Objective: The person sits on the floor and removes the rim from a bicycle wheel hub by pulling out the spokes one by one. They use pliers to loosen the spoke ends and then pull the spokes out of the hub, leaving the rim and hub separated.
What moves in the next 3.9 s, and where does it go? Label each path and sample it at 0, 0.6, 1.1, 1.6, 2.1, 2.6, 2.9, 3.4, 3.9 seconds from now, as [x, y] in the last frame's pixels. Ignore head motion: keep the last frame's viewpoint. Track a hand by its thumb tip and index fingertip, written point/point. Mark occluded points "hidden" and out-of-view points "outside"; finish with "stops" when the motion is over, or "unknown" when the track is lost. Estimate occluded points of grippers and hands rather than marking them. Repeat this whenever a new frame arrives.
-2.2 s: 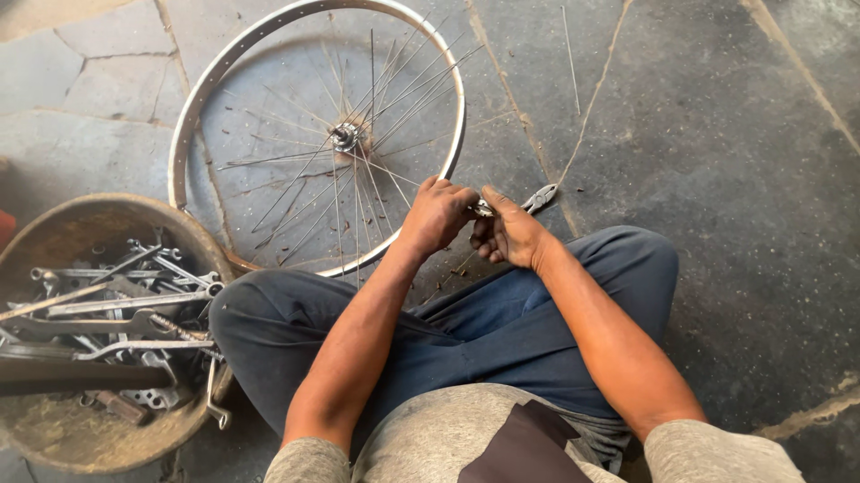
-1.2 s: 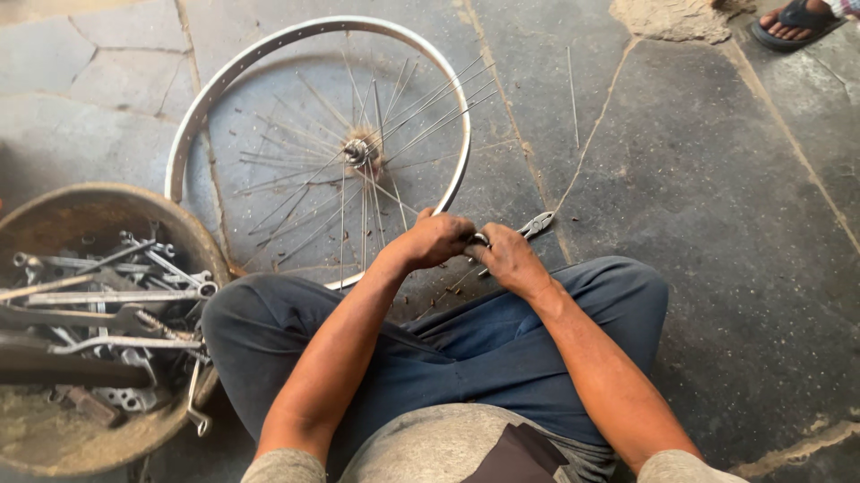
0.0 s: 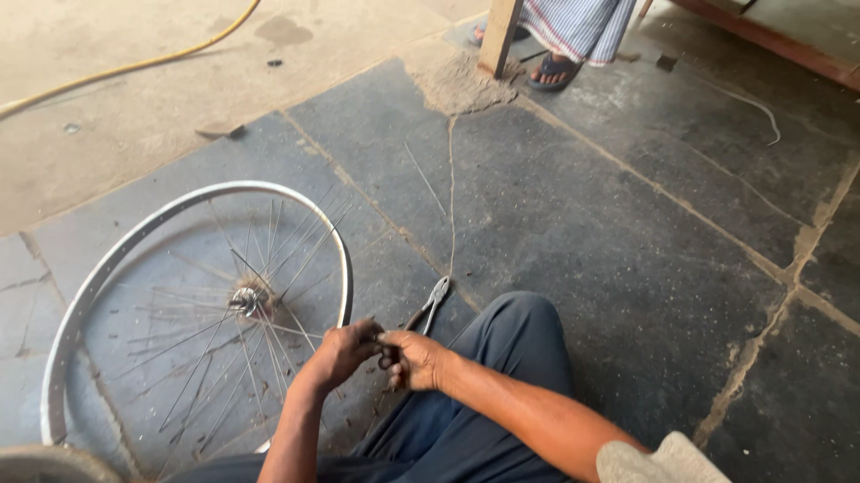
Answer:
ring-shaped metal spoke key: [382, 349] [384, 332] [386, 338] [378, 340] [382, 336] [387, 332] [391, 333] [402, 317] [419, 319]
left hand: [378, 346]/[379, 334] [378, 345]/[380, 318] [381, 347]/[375, 345] [372, 341]/[380, 318] [379, 344]/[378, 341] [374, 344]/[381, 320] [374, 346]/[382, 343] [387, 346]/[387, 340] [318, 327]/[308, 330]
right hand: [378, 334]/[382, 352] [383, 340]/[388, 348] [387, 320]/[393, 366] [375, 331]/[384, 348] [393, 341]/[394, 337] [385, 342]/[387, 341] [398, 328]/[391, 322] [399, 315]/[393, 307] [404, 301]/[403, 301]

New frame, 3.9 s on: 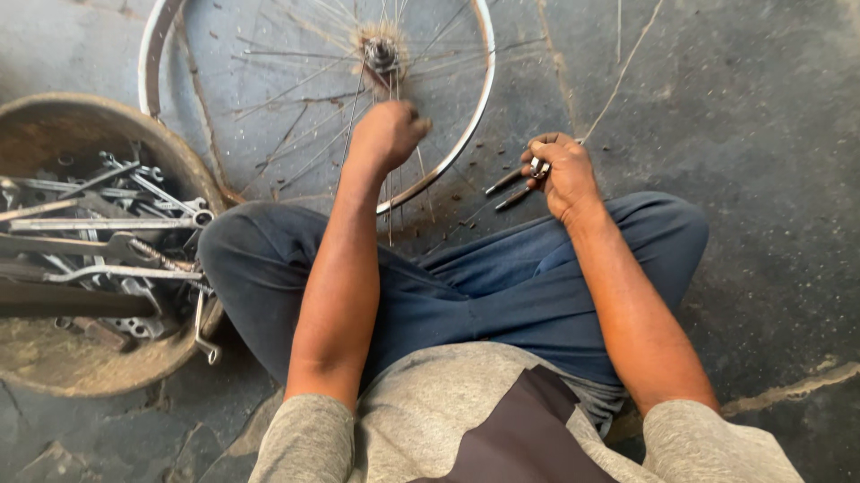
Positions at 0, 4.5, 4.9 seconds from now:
bicycle wheel rim: [317, 81] outside [845, 70]
wheel hub with spokes: [380, 56] [384, 34] [384, 34]
ring-shaped metal spoke key: [537, 166] [482, 163] [474, 166]
right hand: [533, 140]/[530, 139] [480, 169]/[475, 159] [463, 185]/[457, 180]

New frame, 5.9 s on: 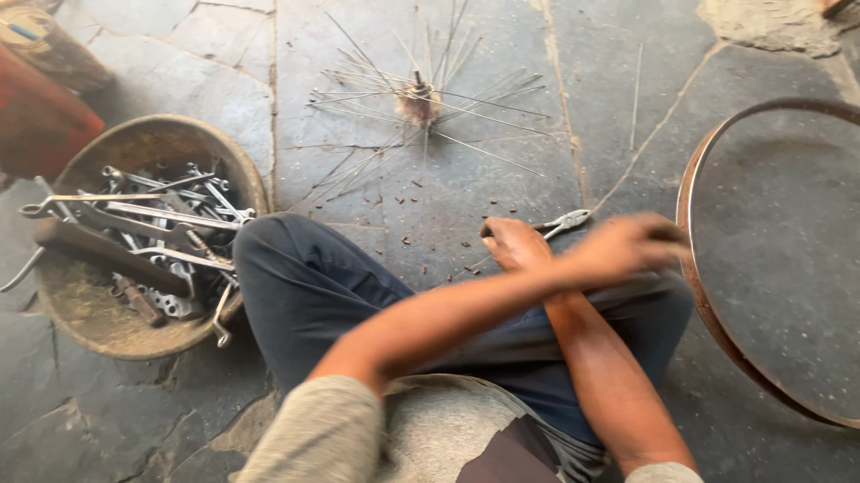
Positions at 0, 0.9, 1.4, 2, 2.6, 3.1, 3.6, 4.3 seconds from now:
left hand: [680, 255]/[683, 241] [411, 152]/[397, 130] [439, 157]/[434, 149] [448, 165]/[437, 162] [444, 176]/[423, 154] [430, 122]/[401, 106] [428, 98]/[403, 85] [406, 77]/[394, 86]
right hand: [481, 241]/[482, 233] [486, 228]/[496, 212] [485, 234]/[495, 225] [517, 206]/[528, 206] [478, 254]/[482, 243] [467, 185]/[474, 182] [448, 188]/[458, 180] [475, 190]/[470, 187]

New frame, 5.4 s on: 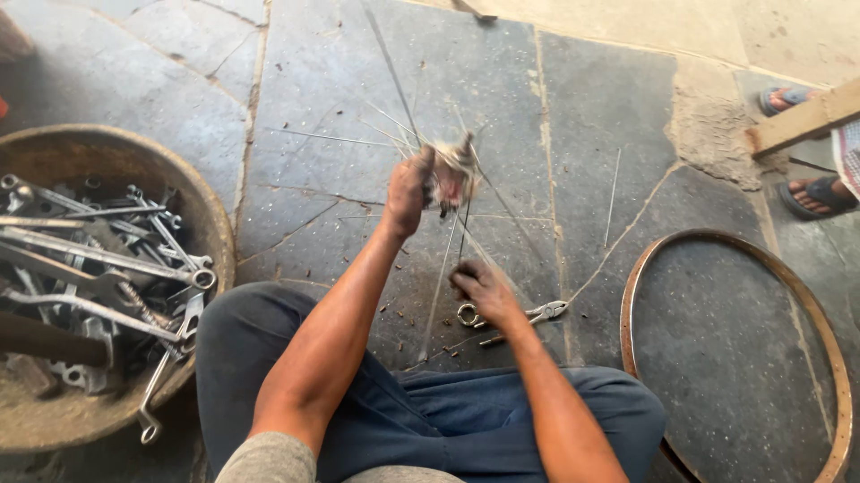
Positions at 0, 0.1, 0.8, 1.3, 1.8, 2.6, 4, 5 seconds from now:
wheel hub with spokes: [451, 172] [464, 192] [483, 223] [481, 223] [484, 231] [484, 225] [427, 152] [495, 206]
thin metal spoke: hidden hidden hidden hidden hidden [563, 216] hidden [380, 261]
left hand: [429, 149]/[447, 179] [454, 165]/[459, 189] [478, 209]/[465, 220] [476, 212]/[465, 219] [487, 228]/[492, 225] [479, 208]/[480, 218] [385, 132]/[429, 126] [475, 192]/[498, 182]
right hand: [455, 276]/[454, 280] [461, 259]/[457, 259] [583, 276]/[543, 253] [524, 257]/[513, 253] [551, 242]/[544, 237] [506, 238]/[510, 228] [461, 301]/[470, 287] [485, 249]/[493, 247]

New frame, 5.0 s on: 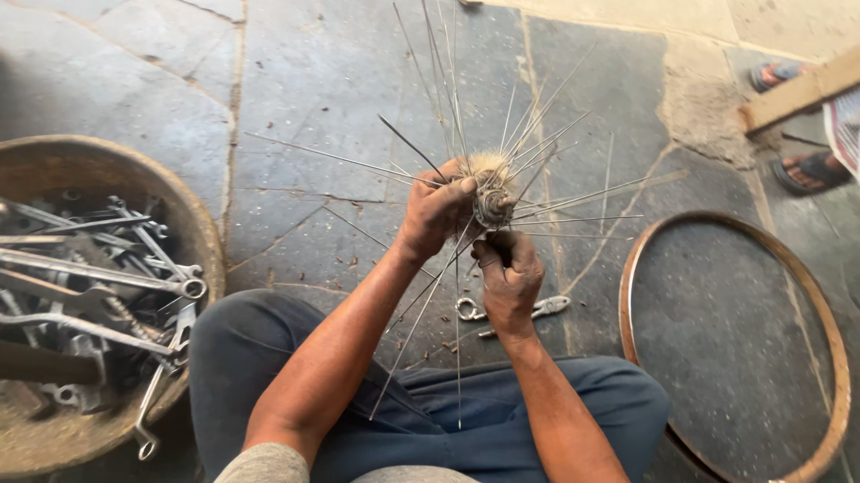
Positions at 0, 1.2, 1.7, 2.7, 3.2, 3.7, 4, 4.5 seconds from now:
wheel hub with spokes: [489, 197] [497, 220] [467, 193] [491, 205] [498, 216] [510, 237] [501, 226] [508, 250]
thin metal spoke: [504, 237] [634, 274] [565, 296] [455, 332] stops
thin metal spoke: hidden hidden hidden hidden [555, 239] [600, 274] [656, 308] [399, 333]
left hand: [468, 184]/[491, 172] [489, 200]/[500, 203] [442, 167]/[470, 168] [476, 190]/[492, 191] [495, 200]/[503, 203] [505, 218]/[511, 221] [495, 204]/[492, 217] [510, 234]/[490, 238]
right hand: [480, 241]/[488, 238] [773, 291]/[769, 278] [489, 258]/[494, 248] [489, 250]/[493, 243] [520, 233]/[521, 213] [541, 248]/[548, 250] [817, 321]/[769, 308] [543, 241]/[553, 212]

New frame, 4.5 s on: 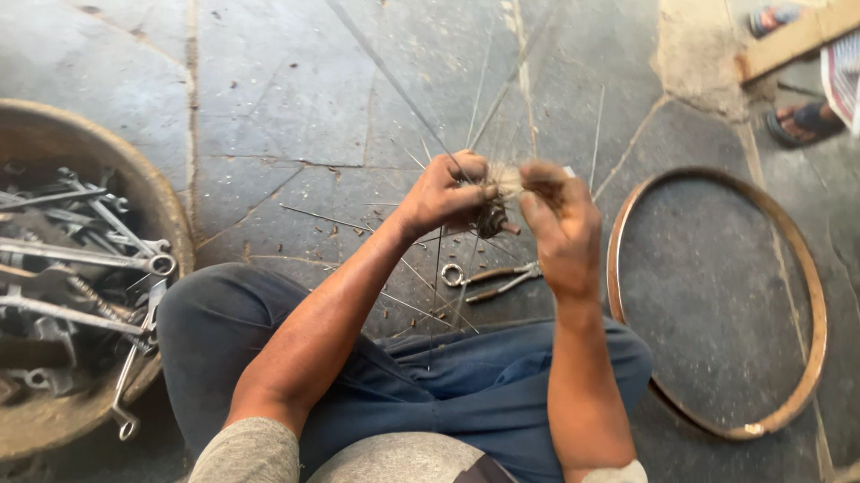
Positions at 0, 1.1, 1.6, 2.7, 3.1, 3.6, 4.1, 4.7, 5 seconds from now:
wheel hub with spokes: [489, 208] [472, 171] [470, 166] [487, 177] [491, 178] [458, 134] [433, 101] [452, 138] [452, 181]
thin metal spoke: hidden [589, 249] [545, 218] [545, 218] [545, 218] [545, 218] [545, 218] [545, 218] hidden
thin metal spoke: hidden hidden [581, 106] [603, 112] [530, 158] [289, 162] stops
left hand: [490, 191]/[470, 196] [461, 143]/[475, 144] [455, 143]/[470, 147] [473, 160]/[486, 158] [476, 162]/[484, 162] [430, 118]/[455, 106] [404, 97]/[427, 75] [434, 128]/[454, 107] [448, 189]/[459, 170]
right hand: [524, 196]/[534, 165] [529, 213]/[528, 211] [489, 178]/[501, 158] [511, 177]/[514, 168] [513, 182]/[519, 179] [604, 192]/[600, 182] [555, 252]/[524, 217] [434, 251]/[427, 233] [448, 163]/[455, 169]

